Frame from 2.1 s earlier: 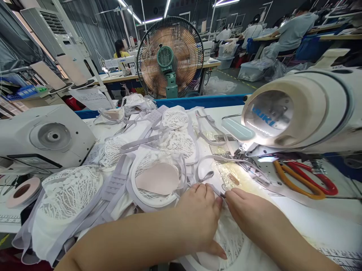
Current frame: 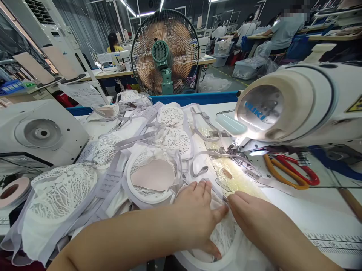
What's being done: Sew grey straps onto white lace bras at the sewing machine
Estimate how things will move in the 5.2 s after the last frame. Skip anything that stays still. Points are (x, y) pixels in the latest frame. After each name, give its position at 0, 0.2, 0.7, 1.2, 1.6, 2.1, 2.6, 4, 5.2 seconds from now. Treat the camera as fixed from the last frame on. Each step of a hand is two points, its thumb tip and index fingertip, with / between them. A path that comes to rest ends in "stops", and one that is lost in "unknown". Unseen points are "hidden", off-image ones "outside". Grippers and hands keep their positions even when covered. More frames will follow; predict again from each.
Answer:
small flat metal blade: (225, 199) (235, 204) (230, 204) (239, 203) (233, 195) (249, 213) (240, 191) (238, 214) (251, 216)
left hand: (223, 262)/(228, 204) (225, 264)/(227, 206) (226, 261)/(228, 205) (229, 261)/(227, 205) (229, 263)/(233, 215) (230, 264)/(233, 216) (230, 264)/(234, 217) (231, 266)/(234, 216) (234, 268)/(226, 209)
right hand: (240, 208)/(240, 219) (246, 212)/(247, 225) (244, 211)/(245, 225) (246, 208)/(243, 206) (235, 207)/(240, 217) (252, 224)/(252, 233) (252, 204)/(245, 202) (249, 220)/(244, 227) (257, 222)/(252, 223)

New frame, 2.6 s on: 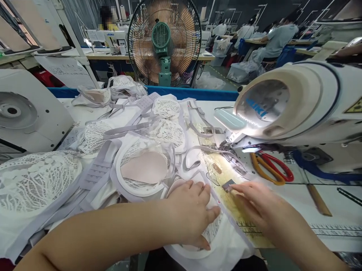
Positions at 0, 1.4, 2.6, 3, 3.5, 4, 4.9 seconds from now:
small flat metal blade: (228, 185) (225, 207) (238, 208) (216, 191) (206, 186) (214, 191) (236, 205)
white lace bra with grey trim and pink pads: (167, 186) (169, 186) (164, 184) (160, 183) (160, 181) (161, 182) (165, 184)
left hand: (214, 252)/(220, 209) (215, 253)/(220, 208) (218, 256)/(214, 202) (212, 247)/(215, 197) (209, 248)/(215, 206) (210, 248)/(216, 205) (224, 208)/(215, 199)
right hand: (238, 198)/(231, 195) (234, 212)/(228, 218) (244, 214)/(238, 215) (224, 196)/(217, 194) (213, 188)/(207, 192) (223, 196)/(215, 198) (239, 213)/(235, 215)

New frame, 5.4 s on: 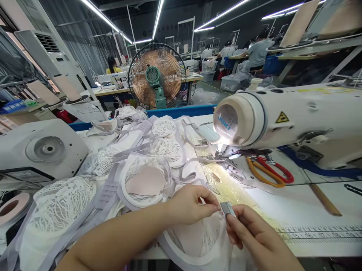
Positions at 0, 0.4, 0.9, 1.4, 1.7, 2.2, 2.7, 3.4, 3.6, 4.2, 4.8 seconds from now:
small flat metal blade: (227, 209) (224, 207) (232, 216) (227, 214) (222, 212) (228, 215) (216, 201) (223, 213) (227, 218) (224, 213) (235, 214)
white lace bra with grey trim and pink pads: (168, 196) (168, 196) (167, 196) (168, 197) (169, 197) (169, 197) (169, 196) (168, 197) (168, 198) (168, 198) (161, 192)
left hand: (219, 209)/(221, 211) (219, 212)/(216, 213) (207, 225)/(209, 222) outside/(230, 227) outside/(228, 227) outside/(230, 229) outside/(227, 230) (219, 270)/(229, 229) outside/(229, 228) outside/(229, 228) (210, 242)/(214, 206)
right hand: (229, 213)/(230, 228) (225, 210)/(225, 222) (235, 221)/(230, 220) (232, 220)/(227, 219) (229, 218)/(222, 216) (234, 219)/(230, 226) (222, 207)/(219, 213) (229, 219)/(225, 221) (232, 222)/(230, 230) (230, 219)/(226, 222) (239, 216)/(233, 220)

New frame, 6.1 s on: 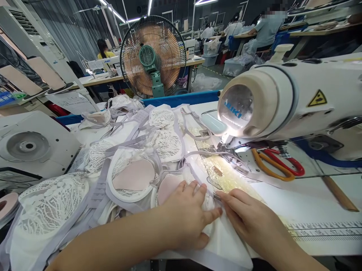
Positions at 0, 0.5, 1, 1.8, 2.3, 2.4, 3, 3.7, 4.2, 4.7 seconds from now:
small flat metal blade: (217, 196) (226, 203) (214, 196) (226, 205) (247, 225) (243, 222) (246, 210) (246, 210) (227, 203) (223, 202)
left hand: (213, 240)/(221, 209) (214, 242)/(222, 211) (213, 240)/(222, 210) (214, 241)/(222, 209) (210, 234)/(214, 208) (209, 230)/(210, 213) (203, 195)/(207, 195) (222, 214)/(205, 219) (231, 255)/(227, 210) (231, 255)/(228, 210)
right hand: (226, 202)/(214, 196) (234, 208)/(226, 209) (224, 204)/(214, 197) (235, 213)/(226, 210) (253, 234)/(244, 227) (251, 229)/(244, 227) (252, 213)/(246, 218) (251, 213)/(249, 221) (236, 209)/(230, 211) (235, 208)/(223, 205)

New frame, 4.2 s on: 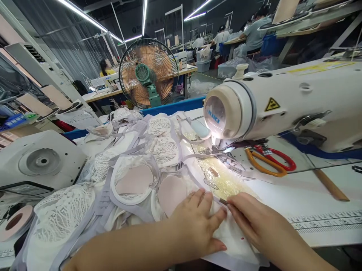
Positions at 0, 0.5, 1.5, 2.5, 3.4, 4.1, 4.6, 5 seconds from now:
small flat metal blade: (223, 202) (219, 201) (229, 206) (250, 213) (223, 207) (240, 215) (235, 214) (245, 217)
left hand: (230, 252)/(225, 209) (230, 252)/(225, 209) (231, 252)/(227, 210) (258, 262)/(236, 218) outside/(242, 229) outside/(247, 225) stops
right hand: (231, 206)/(227, 210) (229, 206)/(220, 205) (243, 215)/(231, 214) (252, 213)/(251, 222) (235, 213)/(228, 215) (257, 224)/(244, 224) (255, 226)/(242, 225) (261, 226)/(247, 223)

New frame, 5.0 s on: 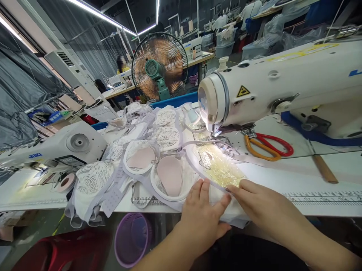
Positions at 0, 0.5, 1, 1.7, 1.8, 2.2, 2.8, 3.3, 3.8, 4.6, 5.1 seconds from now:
small flat metal blade: (228, 189) (242, 196) (246, 195) (238, 197) (241, 198) (253, 196) (217, 195) (200, 188) (213, 192) (214, 195) (203, 189)
white lace bra with grey trim and pink pads: (157, 169) (158, 170) (158, 171) (158, 170) (158, 170) (156, 172) (145, 173) stops
left hand: (233, 230)/(230, 195) (234, 231)/(229, 195) (257, 249)/(243, 203) (254, 253)/(248, 206) (253, 252)/(248, 206) (244, 253)/(242, 208) (219, 230)/(208, 196) (220, 234)/(215, 202) (219, 232)/(217, 198) (223, 239)/(219, 198) (220, 238)/(218, 198)
right hand: (239, 195)/(230, 194) (254, 204)/(246, 207) (253, 200)/(247, 202) (259, 208)/(240, 201) (264, 210)/(244, 204) (260, 201)/(250, 197) (220, 198)/(219, 200) (206, 190)/(204, 191) (221, 195)/(216, 198) (224, 198)/(216, 199) (213, 193)/(208, 196)

